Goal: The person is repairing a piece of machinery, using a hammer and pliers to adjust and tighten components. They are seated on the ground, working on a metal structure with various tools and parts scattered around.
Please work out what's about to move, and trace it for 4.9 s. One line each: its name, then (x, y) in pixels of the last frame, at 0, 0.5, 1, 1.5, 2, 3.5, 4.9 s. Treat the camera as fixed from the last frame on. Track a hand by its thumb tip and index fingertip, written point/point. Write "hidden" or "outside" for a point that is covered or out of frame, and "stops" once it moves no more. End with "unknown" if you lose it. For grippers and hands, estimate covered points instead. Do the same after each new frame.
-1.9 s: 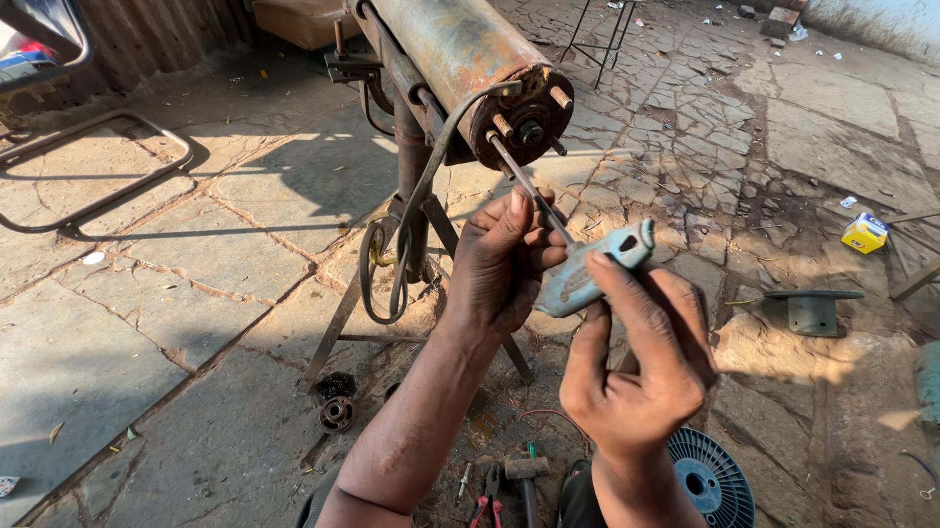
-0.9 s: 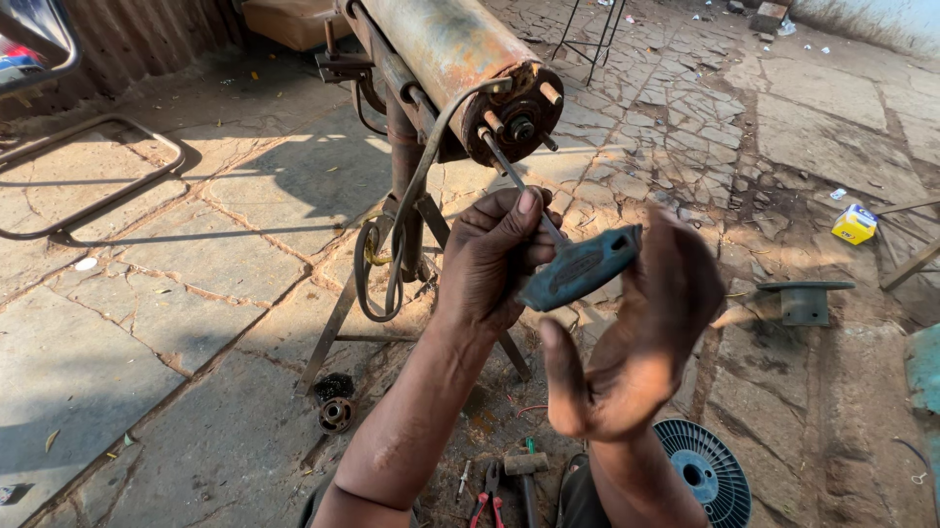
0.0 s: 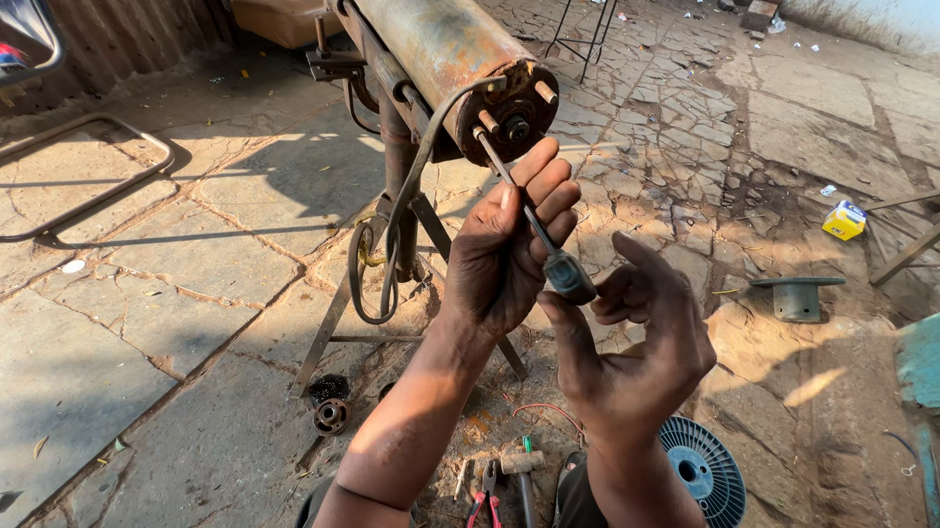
left hand: (505, 194)/(545, 152) (513, 189)/(533, 201) (508, 193)/(542, 185) (499, 196)/(535, 167) (508, 197)/(526, 175) (520, 205)/(540, 170) (506, 205)/(531, 176)
right hand: (546, 291)/(624, 246) (561, 301)/(593, 271) (579, 274)/(594, 244) (568, 293)/(618, 243) (587, 301)/(646, 243) (559, 308)/(646, 242) (571, 308)/(635, 240)

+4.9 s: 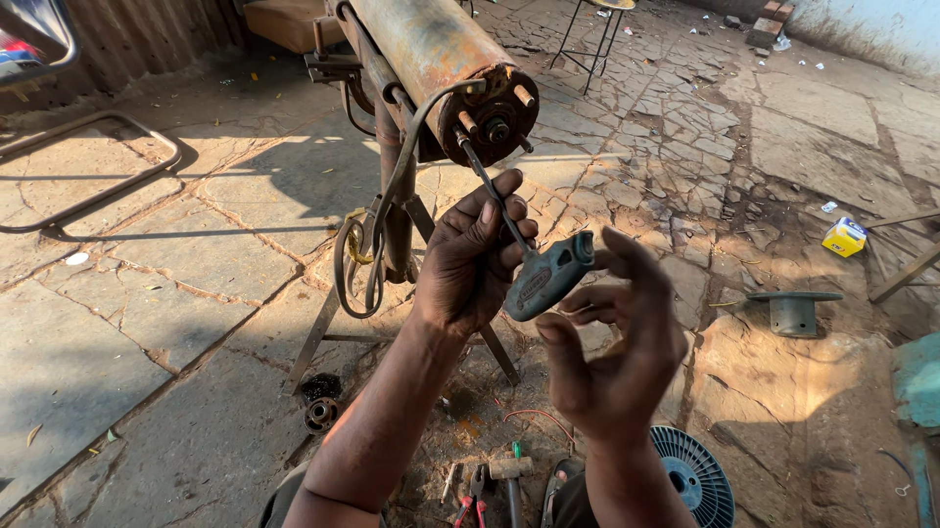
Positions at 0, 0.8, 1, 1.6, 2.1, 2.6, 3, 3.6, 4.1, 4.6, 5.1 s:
teal T-handle hex key: (543, 270) (576, 289) (693, 304) (590, 292) (559, 310) (567, 315) (594, 299) (554, 275) (522, 255) (521, 248) (513, 254)
left hand: (489, 206)/(515, 178) (458, 127)/(424, 106) (501, 170)/(527, 179) (430, 367)/(422, 365) (385, 416)/(364, 412) (394, 406)/(376, 401) (481, 292)/(486, 282) outside/(515, 70) (507, 18)/(507, 71) (522, 39)/(510, 67) (517, 47)/(507, 68)
right hand: (541, 305)/(606, 241) (592, 283)/(566, 282) (682, 293)/(695, 289) (574, 294)/(586, 280) (536, 305)/(547, 297) (568, 277)/(563, 291) (632, 269)/(599, 277) (611, 249)/(575, 269) (579, 238)/(557, 264) (607, 232)/(574, 266) (584, 226)/(557, 281)

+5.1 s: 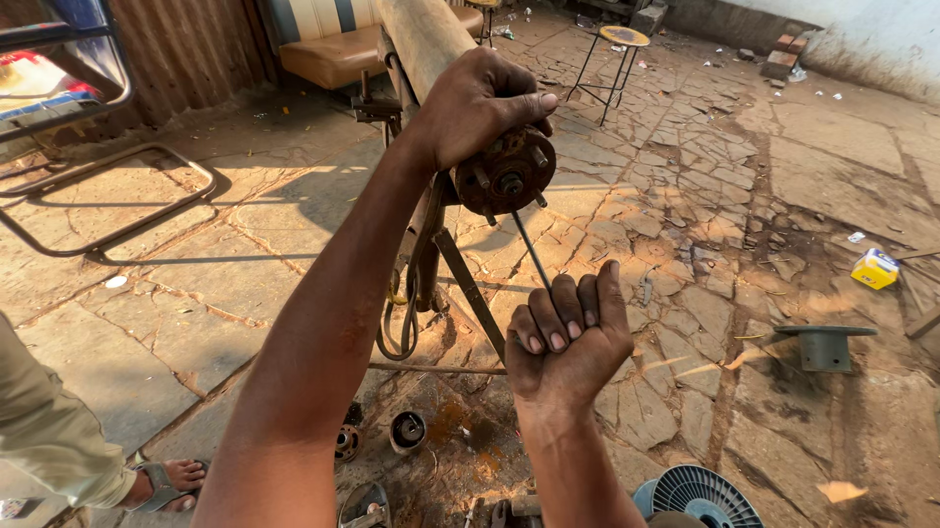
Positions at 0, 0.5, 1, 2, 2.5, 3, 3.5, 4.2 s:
teal T-handle hex key: (551, 293) (507, 310) (588, 256) (592, 266) (657, 253) (670, 249) (678, 233) (670, 245)
left hand: (556, 100)/(544, 117) (544, 105)/(538, 121) (545, 99)/(543, 110) (544, 102)/(547, 114) (614, 161)/(626, 131) (606, 170)/(614, 174) (613, 169)/(621, 172) (609, 163)/(613, 168)
right hand: (622, 268)/(596, 322) (471, 321)/(489, 352) (636, 241)/(624, 308) (543, 264)/(566, 296) (619, 277)/(664, 206) (670, 255)/(650, 246) (648, 273)/(708, 207) (664, 259)/(688, 196)

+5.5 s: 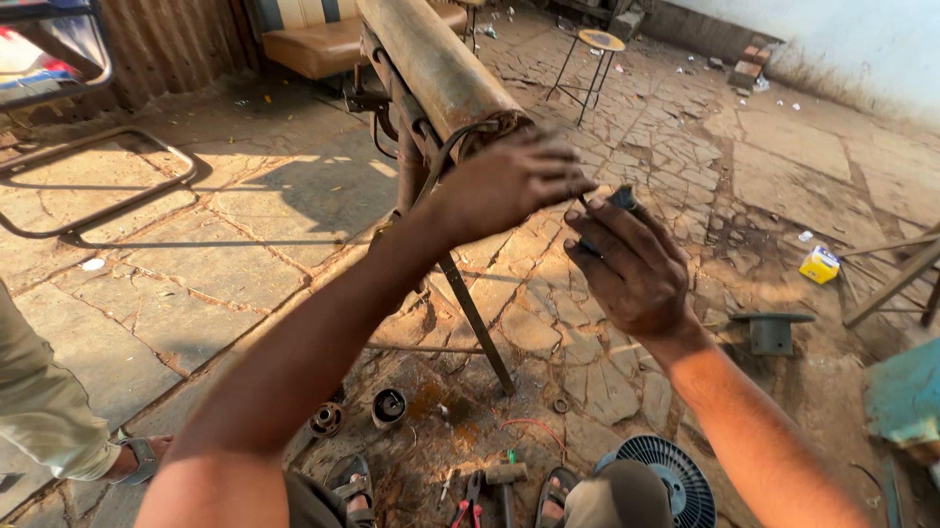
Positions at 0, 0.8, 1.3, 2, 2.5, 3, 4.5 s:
teal T-handle hex key: (607, 213) (571, 253) (575, 260) (588, 230) (600, 226) (599, 227) (601, 240)
left hand: (549, 179)/(592, 173) (551, 224)/(557, 207) (557, 229)/(558, 216) (573, 212)/(580, 192) (577, 218)/(598, 198) (567, 215)/(594, 187) (576, 216)/(594, 190)
right hand: (579, 249)/(574, 245) (563, 277)/(604, 237) (570, 284)/(594, 252) (594, 251)/(615, 235) (626, 260)/(658, 227) (586, 261)/(642, 223) (609, 235)/(654, 204)

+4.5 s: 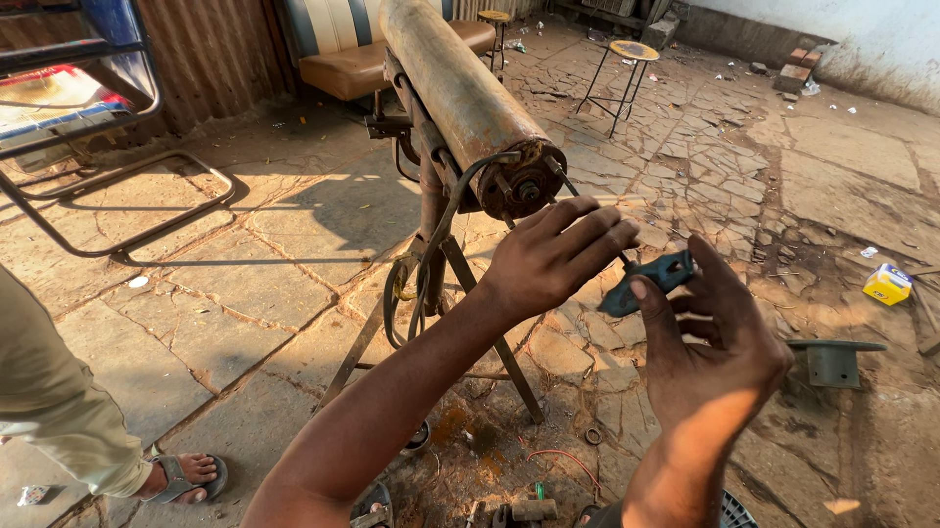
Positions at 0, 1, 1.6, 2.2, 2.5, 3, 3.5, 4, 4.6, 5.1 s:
teal T-handle hex key: (639, 279) (648, 272) (636, 274) (625, 285) (620, 269) (655, 287) (801, 319) (811, 303) (779, 296) (767, 296)
left hand: (610, 248)/(630, 222) (598, 249)/(622, 219) (603, 245)/(624, 214) (600, 251)/(621, 224) (614, 232)/(604, 226) (541, 175)/(536, 171) (750, 287)/(776, 277) (856, 336)/(827, 325) (750, 327)/(778, 308) (727, 324)/(759, 308)
right hand: (648, 275)/(702, 242) (649, 289)/(648, 275) (657, 299)/(680, 262) (604, 304)/(642, 253) (604, 288)/(668, 237) (650, 290)/(670, 274) (767, 342)/(811, 317) (759, 340)/(799, 314) (743, 318)/(781, 293) (742, 310)/(784, 289)

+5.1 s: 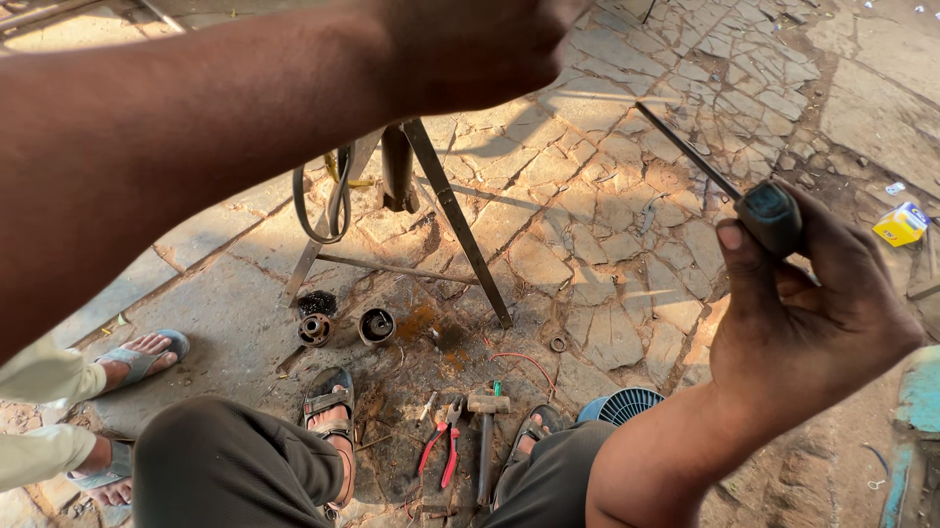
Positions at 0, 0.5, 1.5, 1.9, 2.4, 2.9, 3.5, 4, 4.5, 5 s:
teal T-handle hex key: (758, 210) (742, 210) (732, 205) (726, 208) (722, 210) (724, 212) (705, 210) stops
right hand: (722, 226)/(783, 202) (711, 228)/(776, 201) (706, 221)/(760, 193) (701, 222)/(765, 191) (699, 223)/(759, 189) (700, 222)/(760, 190) (685, 225)/(747, 194) (680, 222)/(733, 196) stops

